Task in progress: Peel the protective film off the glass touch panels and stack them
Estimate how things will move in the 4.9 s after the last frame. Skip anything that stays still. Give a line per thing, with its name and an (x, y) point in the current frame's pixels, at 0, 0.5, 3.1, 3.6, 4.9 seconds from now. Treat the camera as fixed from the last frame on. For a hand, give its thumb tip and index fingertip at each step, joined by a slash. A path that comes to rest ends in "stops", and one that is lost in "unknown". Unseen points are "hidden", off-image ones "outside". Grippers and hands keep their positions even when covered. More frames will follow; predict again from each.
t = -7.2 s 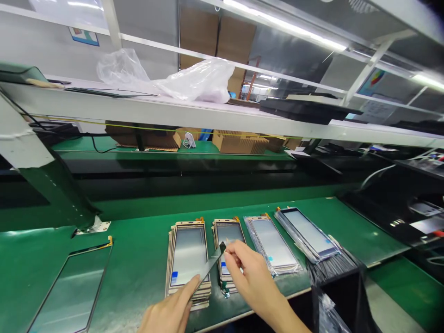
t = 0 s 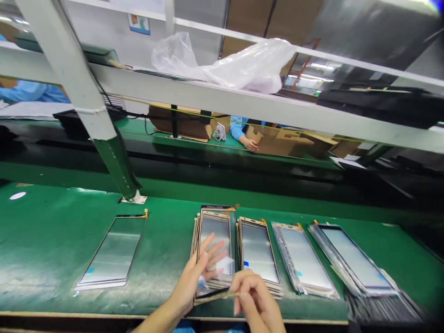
black-framed glass touch panel: (215, 254) (207, 245) hidden hidden hidden
left hand: (205, 251)/(214, 238) (196, 242)/(192, 224) unknown
right hand: (241, 281)/(235, 291) (262, 284)/(259, 283) (282, 235)/(283, 235) (277, 229)/(280, 227) (280, 223)/(284, 225)

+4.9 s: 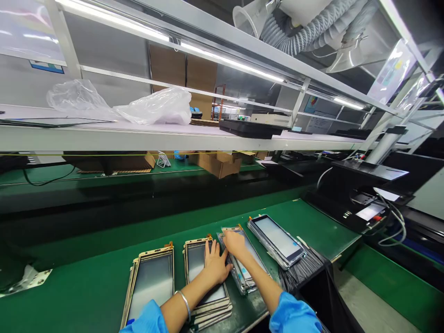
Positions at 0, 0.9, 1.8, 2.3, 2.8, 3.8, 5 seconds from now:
black-framed glass touch panel: (244, 260) (230, 249) (242, 253) (243, 253) (241, 254) (225, 258) (152, 281)
left hand: (234, 265)/(228, 250) (214, 243)/(227, 244) (242, 235)/(243, 237) (242, 235)/(243, 237) (242, 235)/(241, 236) (218, 235)/(221, 237) (136, 269)/(152, 255)
right hand: (220, 235)/(224, 235) (243, 246)/(242, 239) (245, 248)/(241, 246) (246, 242)/(244, 246) (237, 239)/(245, 249) (265, 251)/(272, 259) outside

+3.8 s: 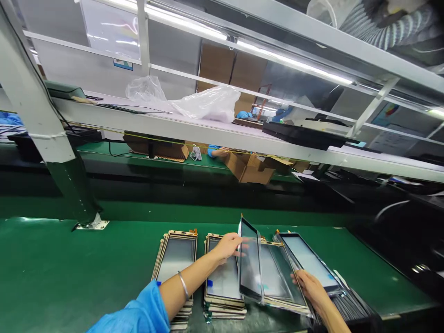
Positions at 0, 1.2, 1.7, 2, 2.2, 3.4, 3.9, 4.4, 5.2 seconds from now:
black-framed glass touch panel: (250, 260) (187, 254) (200, 255) (198, 261) (184, 283) (204, 284) (195, 285) (187, 285) (170, 307)
clear protective film: hidden (189, 254) (204, 244) (221, 239) (270, 228) (228, 315) outside hidden hidden
left hand: (246, 235)/(247, 238) (174, 240)/(185, 233) (187, 269)/(189, 241) (187, 278)/(191, 259) (167, 294)/(174, 278) (192, 278)/(209, 273) unknown
right hand: (296, 269)/(302, 280) (168, 302)/(168, 296) (191, 271)/(187, 280) (247, 227)/(243, 232) (295, 218)/(292, 226) (255, 306)/(242, 312) outside (331, 320)/outside (205, 273)/(204, 294)

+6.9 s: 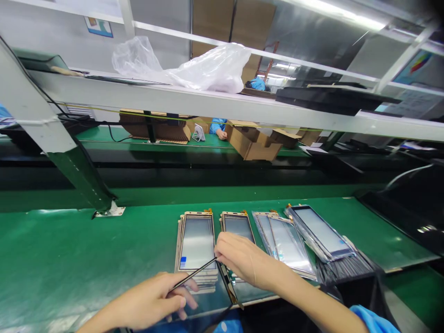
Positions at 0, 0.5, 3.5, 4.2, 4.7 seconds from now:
black-framed glass touch panel: (194, 298) (216, 297) (254, 269) (206, 256) (193, 270)
left hand: (190, 300)/(197, 293) (215, 290)/(219, 285) (229, 260)/(236, 251) (193, 253)/(195, 233) (186, 263)/(198, 249)
right hand: (219, 253)/(219, 260) (269, 270)/(267, 275) outside (238, 286)/(237, 292) unknown

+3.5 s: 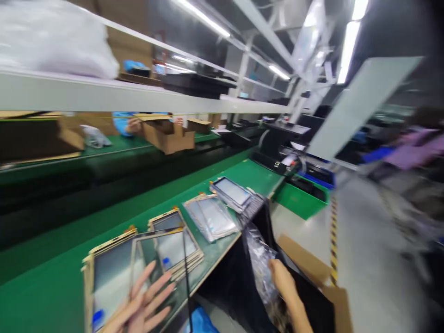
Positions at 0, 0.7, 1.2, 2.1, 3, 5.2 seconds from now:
black-framed glass touch panel: (160, 282) (101, 312) outside outside (58, 329) hidden
left hand: (143, 286)/(158, 265) (74, 327)/(87, 287) outside/(99, 303) outside outside/(55, 323) outside
right hand: (271, 247)/(273, 254) (163, 303)/(165, 309) unknown

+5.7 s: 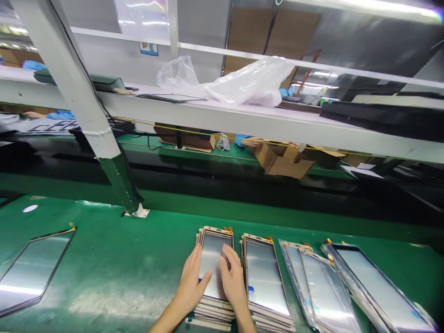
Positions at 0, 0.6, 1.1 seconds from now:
gold-edged touch panel with blue tab: (215, 263) (216, 265) (214, 278)
left hand: (207, 272)/(203, 250) (208, 273)/(201, 249) (199, 271)/(209, 261)
right hand: (226, 259)/(224, 250) (226, 243)/(229, 234) (246, 248)/(230, 255)

